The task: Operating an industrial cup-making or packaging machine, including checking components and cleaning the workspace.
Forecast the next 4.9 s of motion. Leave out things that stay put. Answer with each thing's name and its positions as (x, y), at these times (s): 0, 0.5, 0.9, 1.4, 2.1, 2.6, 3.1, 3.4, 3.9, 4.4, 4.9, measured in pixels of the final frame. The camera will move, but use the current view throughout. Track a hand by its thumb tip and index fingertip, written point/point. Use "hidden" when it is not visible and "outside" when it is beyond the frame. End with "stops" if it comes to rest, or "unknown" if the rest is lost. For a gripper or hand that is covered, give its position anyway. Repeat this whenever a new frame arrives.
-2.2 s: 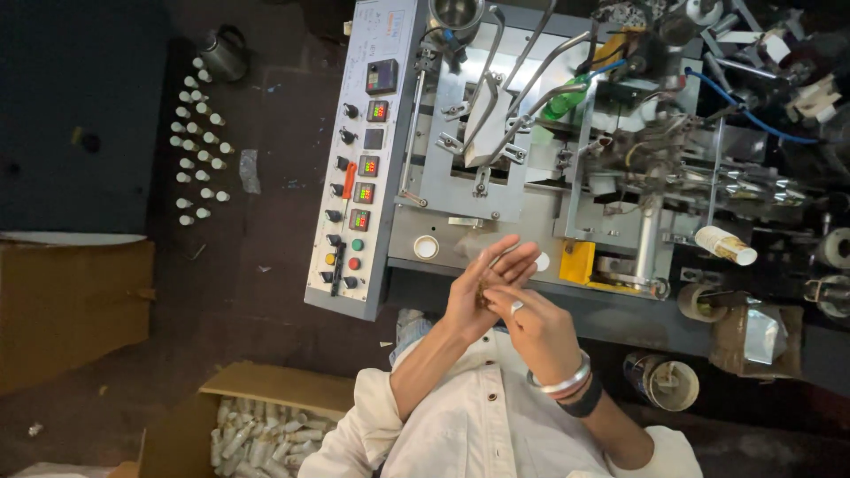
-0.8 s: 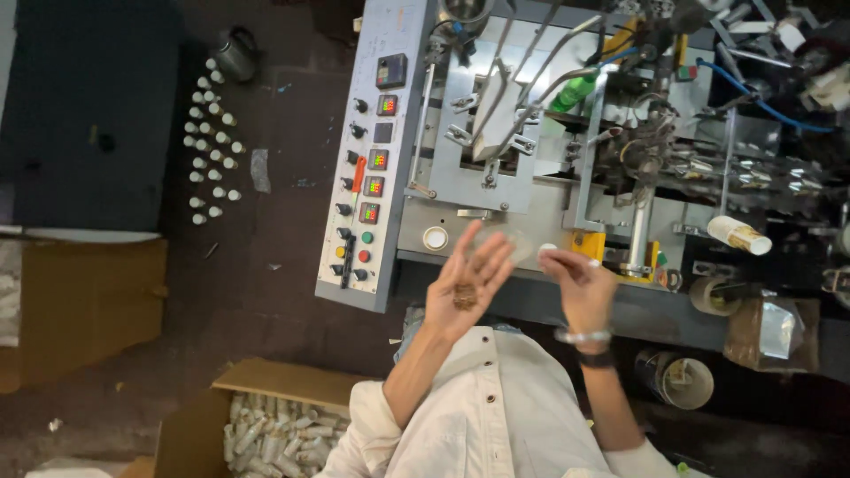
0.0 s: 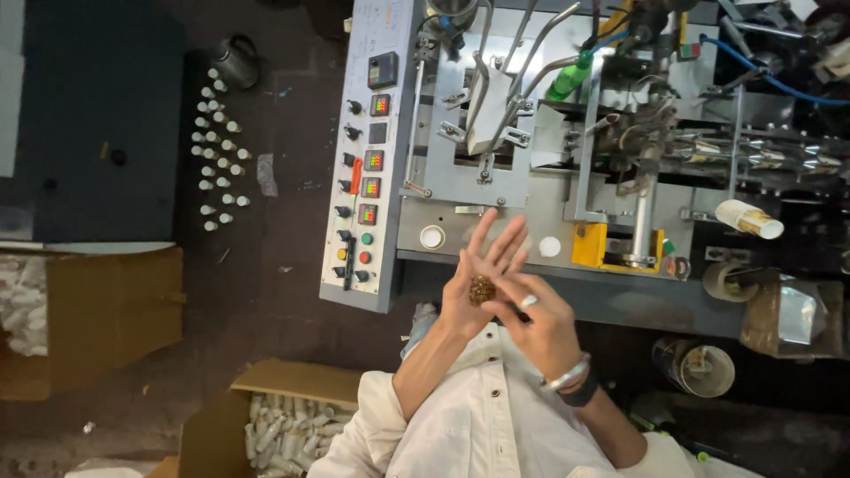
small white flip-lid container: (550, 246) (550, 246) (550, 246) (550, 246) (550, 246) (550, 246) (550, 246) (550, 246) (550, 246) (556, 247) (553, 287)
small heap of brown flakes: (481, 288) (481, 291) (476, 289) (480, 294) (488, 292) (491, 299) (488, 302) (482, 289) (432, 288) (464, 290) (509, 304)
left hand: (458, 249)/(492, 210) (469, 247)/(512, 228) (452, 238)/(495, 218) (453, 245)/(504, 220) (463, 248)/(515, 220) (490, 270)/(505, 224) (493, 271)/(512, 231) (465, 252)/(498, 229) (409, 251)/(430, 230) (465, 255)/(481, 241) (524, 266)/(549, 285)
right hand: (493, 300)/(499, 275) (493, 299)/(490, 286) (543, 273)/(543, 261) (509, 259)/(514, 255) (497, 303)/(499, 288) (512, 293)/(517, 285) (497, 300)/(497, 288) (520, 295)/(521, 289) (516, 250)/(517, 242) (541, 255)/(559, 237) (554, 306)/(557, 254)

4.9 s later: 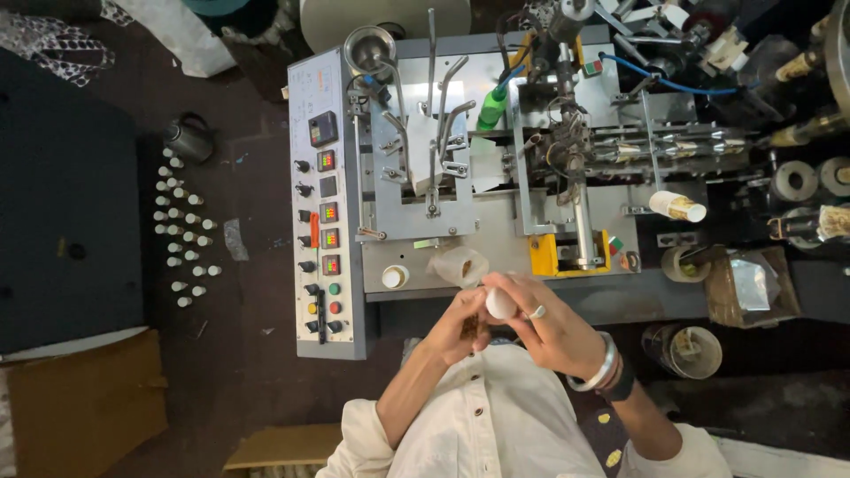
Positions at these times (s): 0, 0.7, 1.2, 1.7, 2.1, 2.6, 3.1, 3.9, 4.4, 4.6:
small white flip-lid container: (501, 304) (490, 284) (487, 284) (486, 301) (485, 298) (487, 296) (480, 294) stops
left hand: (476, 288)/(504, 301) (477, 293)/(500, 266) (475, 293)/(488, 271) (466, 303)/(488, 278) (465, 305)/(483, 280) (467, 306)/(483, 278) (465, 303)/(480, 275) (472, 308)/(478, 278) stops
right hand: (506, 322)/(494, 273) (488, 309)/(489, 299) (493, 312)/(493, 300) (524, 262)/(527, 253) (539, 281)/(541, 264) (493, 323)/(499, 294) (480, 321)/(484, 303) (482, 320)/(490, 293) (477, 325)/(485, 303) (483, 330)/(491, 311)

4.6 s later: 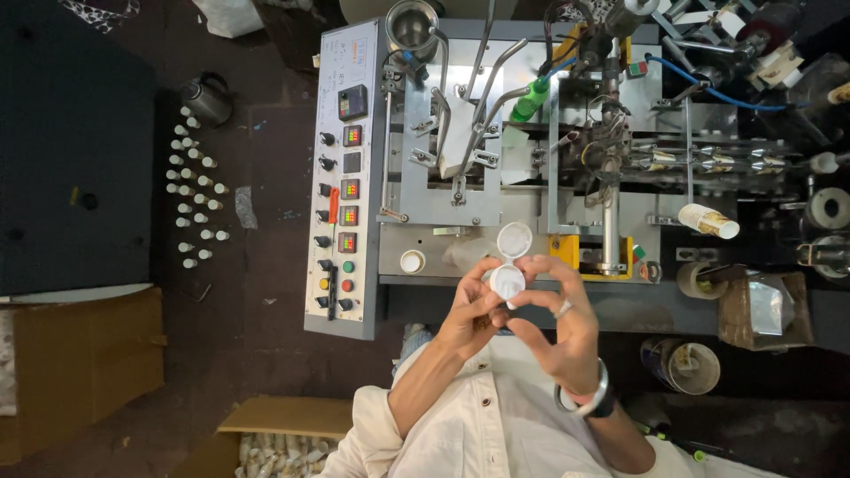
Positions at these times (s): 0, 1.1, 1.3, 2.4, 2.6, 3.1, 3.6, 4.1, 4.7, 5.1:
small white flip-lid container: (507, 279) (499, 255) (494, 255) (488, 251) (494, 256) (488, 259) (499, 272) (502, 276) stops
small heap of brown flakes: hidden (483, 307) (479, 309) (477, 304) (482, 310) (477, 310) (481, 319) stops
left hand: (493, 295)/(500, 268) (483, 270)/(490, 237) (479, 269)/(486, 239) (470, 262)/(481, 236) (477, 266)/(487, 241) (473, 273)/(481, 243) (479, 287)/(490, 253) (487, 294)/(494, 258) stops
right hand: (506, 322)/(516, 303) (484, 349)/(487, 321) (490, 342)/(482, 324) (484, 345)/(486, 330) (490, 342)/(491, 332) (487, 343)/(502, 333) (518, 312)/(528, 288) (506, 313)/(513, 296) (533, 300)/(530, 283) (527, 299)/(520, 289)

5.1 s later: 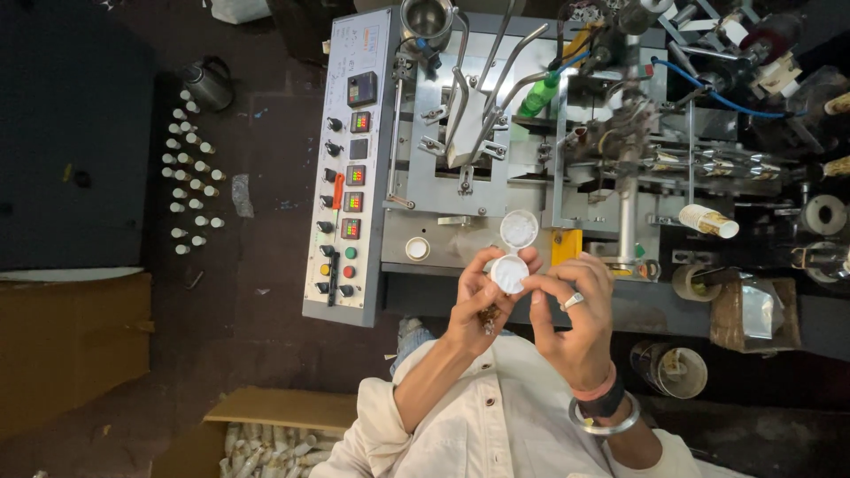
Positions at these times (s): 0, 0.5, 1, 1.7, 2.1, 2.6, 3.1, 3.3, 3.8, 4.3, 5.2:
small white flip-lid container: (510, 272) (502, 266) (496, 256) (499, 263) (529, 289) (542, 292) (547, 274) (537, 267) (514, 249) stops
small heap of brown flakes: (487, 317) (485, 310) (483, 304) (483, 306) (495, 324) (511, 327) (471, 310) (453, 303) (466, 285) hidden hidden
left hand: (492, 288)/(501, 253) (483, 282)/(495, 247) (474, 268)/(487, 239) (476, 271)/(493, 244) (506, 285)/(527, 271) (524, 291)/(546, 273) (476, 273)/(502, 258) (450, 271)/(473, 250) (449, 244)/(481, 226) (568, 354)/(634, 260) (400, 294)/(463, 241)
right hand: (535, 291)/(529, 281) (541, 314)/(534, 296) (492, 337)/(492, 323) (512, 336)/(530, 306) (531, 313)/(597, 262) (538, 302)/(582, 284) (549, 286)/(573, 274) (534, 268)/(559, 251) (515, 266)/(530, 238) (572, 368)/(626, 287) (426, 420)/(391, 322)

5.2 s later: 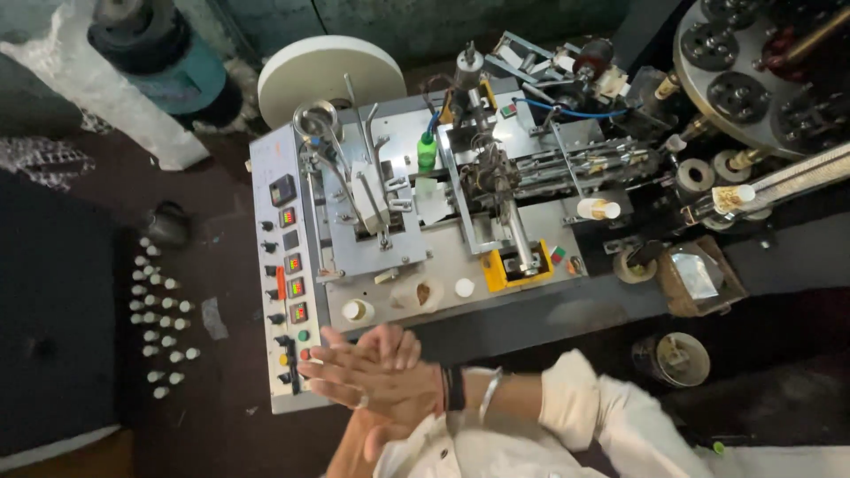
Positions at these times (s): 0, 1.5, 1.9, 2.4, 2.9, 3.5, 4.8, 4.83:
left hand: (338, 352)/(389, 292) outside/(214, 465) (268, 412)/(277, 395) (278, 387)/(299, 375) (285, 371)/(303, 362) (303, 363)/(309, 363) (302, 351)/(305, 355) (302, 351)/(305, 354)
right hand: (371, 454)/(319, 371) (308, 380)/(278, 366) (306, 373)/(273, 352) (306, 369)/(281, 345) (315, 374)/(289, 353) (336, 374)/(315, 328) (556, 138)/(551, 132) (552, 138)/(547, 132)

